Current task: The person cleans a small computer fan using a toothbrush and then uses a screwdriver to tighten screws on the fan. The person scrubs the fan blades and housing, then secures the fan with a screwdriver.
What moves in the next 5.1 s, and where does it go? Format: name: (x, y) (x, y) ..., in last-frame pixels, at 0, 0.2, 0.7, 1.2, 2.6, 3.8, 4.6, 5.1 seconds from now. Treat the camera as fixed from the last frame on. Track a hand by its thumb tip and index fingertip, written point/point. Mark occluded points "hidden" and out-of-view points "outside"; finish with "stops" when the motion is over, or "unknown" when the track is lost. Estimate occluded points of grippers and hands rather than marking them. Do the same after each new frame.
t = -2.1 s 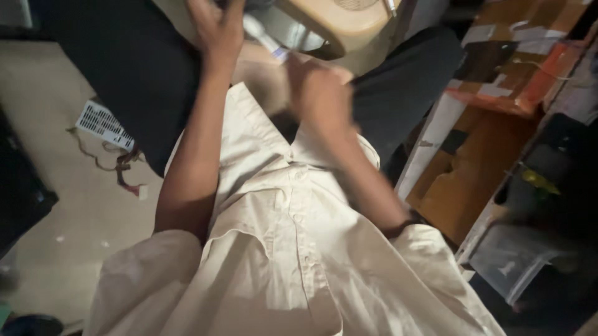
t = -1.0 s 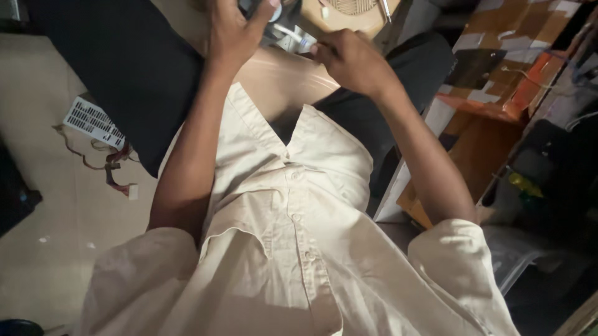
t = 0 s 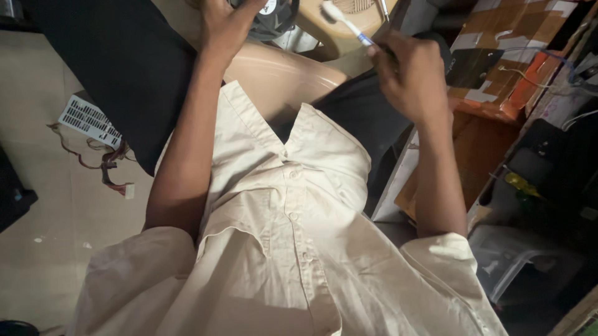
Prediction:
black computer fan: (270, 15) (269, 14) (271, 16) (266, 8) (254, 26) (242, 9) (225, 4) outside
white and blue toothbrush: (363, 38) (353, 43) (334, 50) (304, 88) (297, 28) (291, 59) (271, 50) (272, 22)
right hand: (372, 47)/(379, 50) (364, 52)/(369, 45) (348, 60)/(356, 53) (317, 91)/(315, 91) (311, 43)/(312, 34) (299, 70)/(300, 53) (275, 66)/(279, 43) (273, 41)/(280, 17)

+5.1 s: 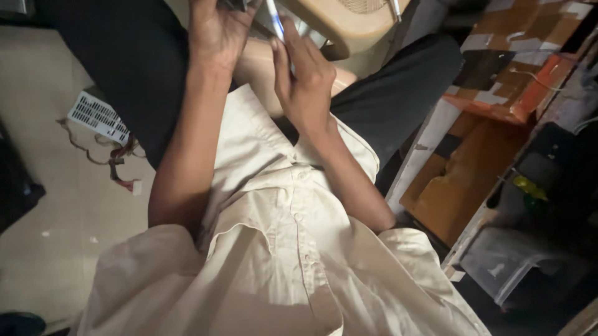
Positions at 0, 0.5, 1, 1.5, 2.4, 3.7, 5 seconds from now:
black computer fan: (238, 3) outside outside outside outside outside (281, 3)
white and blue toothbrush: (278, 26) (327, 5) (325, 25) (298, 52) (309, 22) outside (307, 31)
right hand: (278, 45)/(285, 21) (321, 31)/(320, 18) (324, 39)/(324, 35) (304, 70)/(300, 66) (333, 39)/(336, 33) (369, 11)/(370, 3) (311, 59)/(315, 24)

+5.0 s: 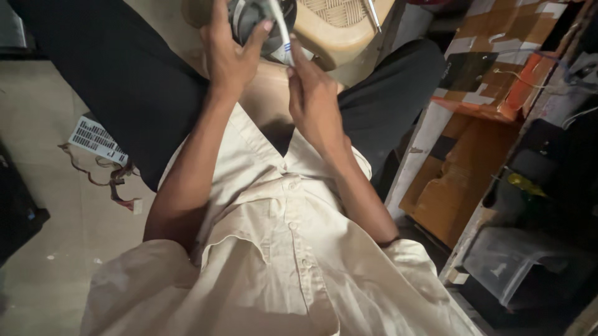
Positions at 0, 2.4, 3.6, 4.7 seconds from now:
black computer fan: (262, 21) hidden (267, 43) (249, 40)
white and blue toothbrush: (287, 45) (287, 36) (298, 58) (311, 78)
right hand: (293, 71)/(294, 38) (310, 59)/(294, 30) (320, 76)/(308, 49) (324, 91)/(321, 85)

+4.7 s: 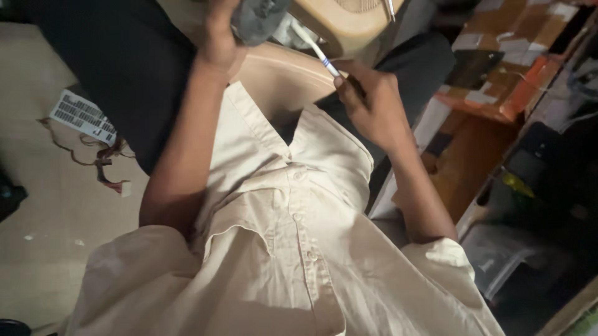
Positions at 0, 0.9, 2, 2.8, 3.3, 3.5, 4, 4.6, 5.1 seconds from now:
black computer fan: (260, 17) (271, 17) (281, 26) (279, 27) (276, 22) (277, 22) (277, 22) (274, 22) (279, 20)
white and blue toothbrush: (326, 63) (319, 36) (302, 61) (313, 45) (294, 66) (294, 67) (308, 44) (288, 58) (298, 68)
left hand: outside (261, 5)/(267, 1) outside/(265, 6) outside/(274, 0) outside outside (262, 1)/(274, 4) outside (256, 10)/outside
right hand: (340, 77)/(337, 70) (332, 72)/(331, 56) (323, 81)/(312, 53) (333, 62)/(327, 42) (311, 88)/(305, 62) (314, 83)/(306, 59) (323, 73)/(315, 54) (311, 70)/(311, 64) (319, 86)/(310, 73)

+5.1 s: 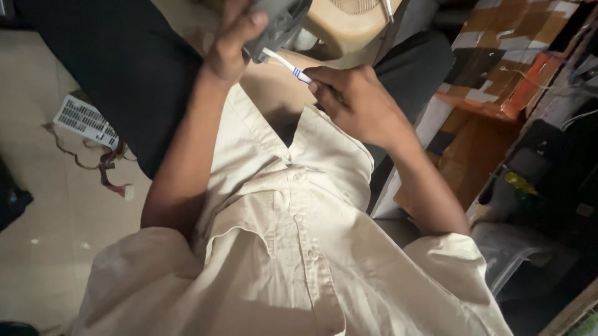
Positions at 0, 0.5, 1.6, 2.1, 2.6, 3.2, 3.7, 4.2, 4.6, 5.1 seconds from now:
black computer fan: (278, 26) (279, 37) (267, 27) (263, 28) (259, 28) (262, 31) (259, 27) (258, 25) (269, 21) (274, 27)
white and blue toothbrush: (297, 72) (323, 58) (311, 46) (297, 63) (312, 54) (307, 73) (296, 58) (291, 61) (279, 68) (283, 83)
left hand: (256, 16)/outside (249, 20)/(271, 7) (250, 17)/(256, 2) (240, 13)/outside (236, 12)/(243, 9) (236, 11)/(244, 13) (240, 13)/(249, 7) (230, 15)/(241, 3) (244, 18)/outside (251, 24)/outside
right hand: (318, 89)/(309, 77) (341, 78)/(336, 53) (321, 78)/(318, 51) (312, 81)/(309, 54) (334, 80)/(328, 52) (322, 91)/(319, 67) (319, 79)/(309, 55) (303, 88)/(295, 57) (302, 93)/(295, 63) (299, 100)/(289, 82)

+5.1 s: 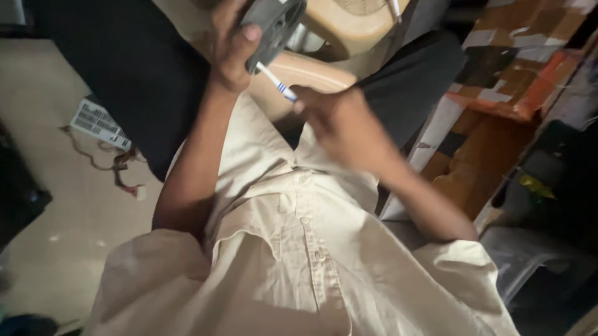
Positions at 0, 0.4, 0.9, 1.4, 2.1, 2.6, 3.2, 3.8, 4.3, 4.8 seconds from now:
black computer fan: (275, 32) (273, 31) (275, 37) (282, 34) (204, 46) (207, 39) (290, 51) (308, 75) (300, 70) (318, 73)
white and blue toothbrush: (282, 89) (318, 74) (327, 22) (294, 106) (375, 89) (359, 91) (389, 90) (384, 57) (341, 147) (374, 116)
left hand: (251, 30)/outside (259, 38)/outside (260, 26)/outside (274, 43)/(270, 0) (111, 11)/(230, 9) (117, 12)/(225, 0) (245, 12)/outside (283, 25)/(320, 16) (311, 82)/outside (329, 102)/(332, 21)
right hand: (299, 105)/(288, 87) (333, 76)/(322, 100) (348, 43)/(351, 27) (294, 124)/(298, 119) (376, 94)/(350, 94) (363, 95)/(335, 99) (387, 94)/(379, 78) (423, 34)/(420, 24) (342, 162)/(348, 167) (371, 131)/(375, 123)

